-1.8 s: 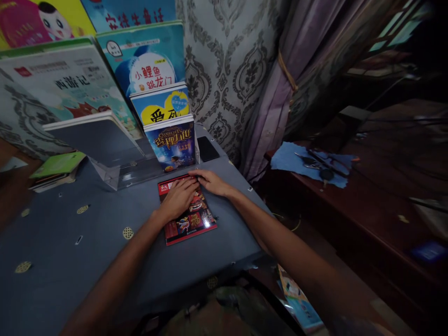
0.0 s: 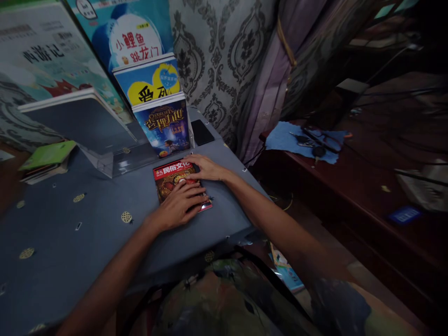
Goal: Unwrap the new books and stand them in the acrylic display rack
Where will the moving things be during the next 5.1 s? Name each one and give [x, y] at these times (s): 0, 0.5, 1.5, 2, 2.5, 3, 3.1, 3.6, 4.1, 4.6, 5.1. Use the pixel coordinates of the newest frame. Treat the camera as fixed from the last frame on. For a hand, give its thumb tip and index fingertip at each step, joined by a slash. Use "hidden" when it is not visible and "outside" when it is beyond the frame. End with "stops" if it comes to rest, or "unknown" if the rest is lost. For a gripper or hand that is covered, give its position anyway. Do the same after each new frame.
red book with lion-dance mask cover: [181, 187] [181, 187] [181, 187] [176, 191] [176, 193] [147, 186] [137, 181] [119, 198] [105, 197] [79, 182] [66, 156]
left hand: [200, 206]/[210, 200] [199, 207]/[208, 201] [164, 204]/[170, 189] [166, 200]/[164, 186] [159, 187]/[155, 181] [120, 187]/[125, 171] [109, 186]/[114, 169] [100, 204]/[103, 196] [66, 201]/[95, 193] [33, 185]/[63, 177] [22, 156]/[49, 151]
right hand: [185, 177]/[179, 162] [184, 178]/[179, 167] [171, 251]/[166, 223] [195, 202]/[190, 191] [191, 194]/[185, 187] [171, 175]/[167, 164] [165, 173]/[161, 159] [155, 194]/[141, 188] [149, 187]/[129, 181] [129, 171]/[106, 162] [115, 146]/[92, 133]

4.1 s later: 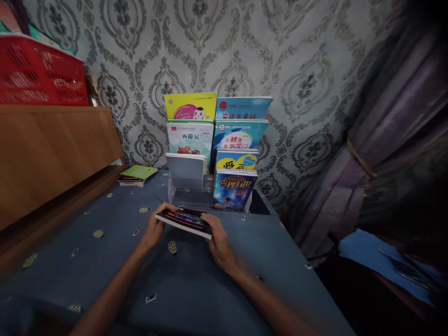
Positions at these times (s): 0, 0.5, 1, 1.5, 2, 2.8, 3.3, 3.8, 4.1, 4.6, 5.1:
red book with lion-dance mask cover: [185, 221] [179, 203] [180, 185] [183, 165] [187, 169] stops
left hand: [169, 212]/[175, 214] [165, 195]/[169, 195] [168, 178]/[171, 177] unknown
right hand: [209, 230]/[199, 217] [201, 210]/[193, 196] [202, 189]/[195, 176] [203, 172]/[205, 158] [200, 178]/[204, 164] [198, 179]/[203, 165] [199, 179]/[200, 168] stops

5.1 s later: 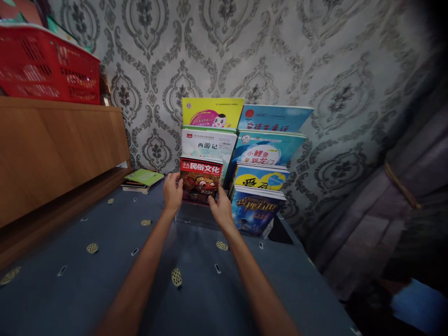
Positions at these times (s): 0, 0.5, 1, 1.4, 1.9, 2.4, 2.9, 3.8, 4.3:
left hand: [180, 180]/[183, 177] [180, 180]/[183, 177] [180, 179]/[183, 177] [181, 179]/[179, 166] [182, 181]/[184, 163] [182, 182]/[184, 163] [180, 179]/[179, 163] [152, 187]/[152, 184] [150, 185]/[150, 184]

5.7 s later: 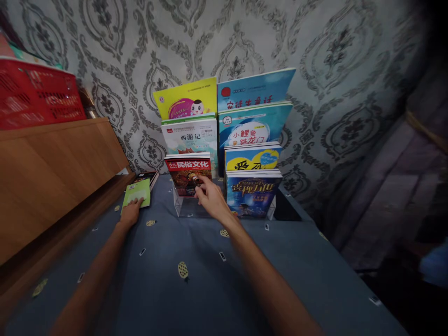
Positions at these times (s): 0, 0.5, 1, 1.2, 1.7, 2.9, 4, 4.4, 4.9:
green book with guitar-playing boy on cover: [137, 196] [136, 207] [140, 223] [141, 223] [143, 227] [238, 283] [229, 281] [226, 272] [234, 273]
left hand: [134, 209]/[142, 198] [135, 218]/[143, 209] [145, 228]/[144, 225] [138, 210]/[135, 210] [135, 213]/[134, 211] [191, 267]/[193, 276] [196, 251]/[192, 257] [195, 246]/[196, 248] [221, 260]/[224, 250]
right hand: [196, 188]/[194, 176] [196, 189]/[190, 187] [180, 216]/[176, 221] [175, 245]/[171, 244] [209, 268]/[196, 261] [203, 283]/[196, 280] [238, 269]/[231, 252] [246, 265]/[239, 250] [228, 261]/[219, 244]

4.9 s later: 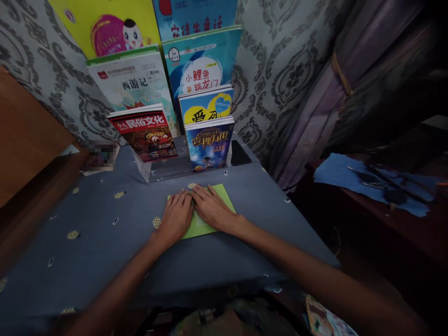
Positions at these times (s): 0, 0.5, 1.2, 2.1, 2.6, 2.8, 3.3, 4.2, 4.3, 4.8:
green book with guitar-playing boy on cover: [202, 211] [200, 212] [201, 213] [202, 213] [202, 212] [202, 211] [201, 213] [194, 196] [193, 198] [206, 215]
left hand: [190, 205]/[193, 198] [187, 201]/[191, 197] [176, 199]/[179, 198] [175, 199]/[178, 200] [197, 214]/[197, 203] [216, 246]/[215, 213] [212, 234]/[214, 219] [171, 186]/[173, 197] [169, 183]/[175, 190] [182, 200]/[179, 212]
right hand: [196, 204]/[189, 194] [193, 202]/[188, 193] [194, 203]/[190, 192] [223, 189]/[212, 184] [224, 187]/[215, 182] [224, 188]/[215, 183] [222, 189]/[213, 186] [211, 201]/[208, 199] [214, 199]/[211, 200] [216, 201]/[224, 203]

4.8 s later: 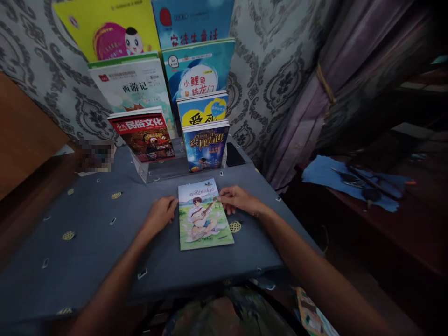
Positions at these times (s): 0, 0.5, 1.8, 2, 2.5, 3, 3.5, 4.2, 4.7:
green book with guitar-playing boy on cover: [203, 214] [203, 216] [203, 215] [203, 215] [204, 218] [203, 212] [199, 206] stops
left hand: [180, 200]/[176, 211] [182, 197]/[186, 193] [199, 191]/[201, 189] [203, 191]/[206, 184] [180, 195]/[182, 192] [172, 197]/[173, 194] [167, 201]/[170, 196] [178, 197]/[181, 189] [183, 197]/[184, 190]
right hand: [212, 200]/[220, 202] [191, 201]/[182, 196] [214, 180]/[207, 176] [214, 180]/[208, 176] [215, 182]/[210, 178] [199, 247]/[190, 212] [208, 229]/[192, 224] [181, 209]/[180, 194] [196, 204]/[194, 192]

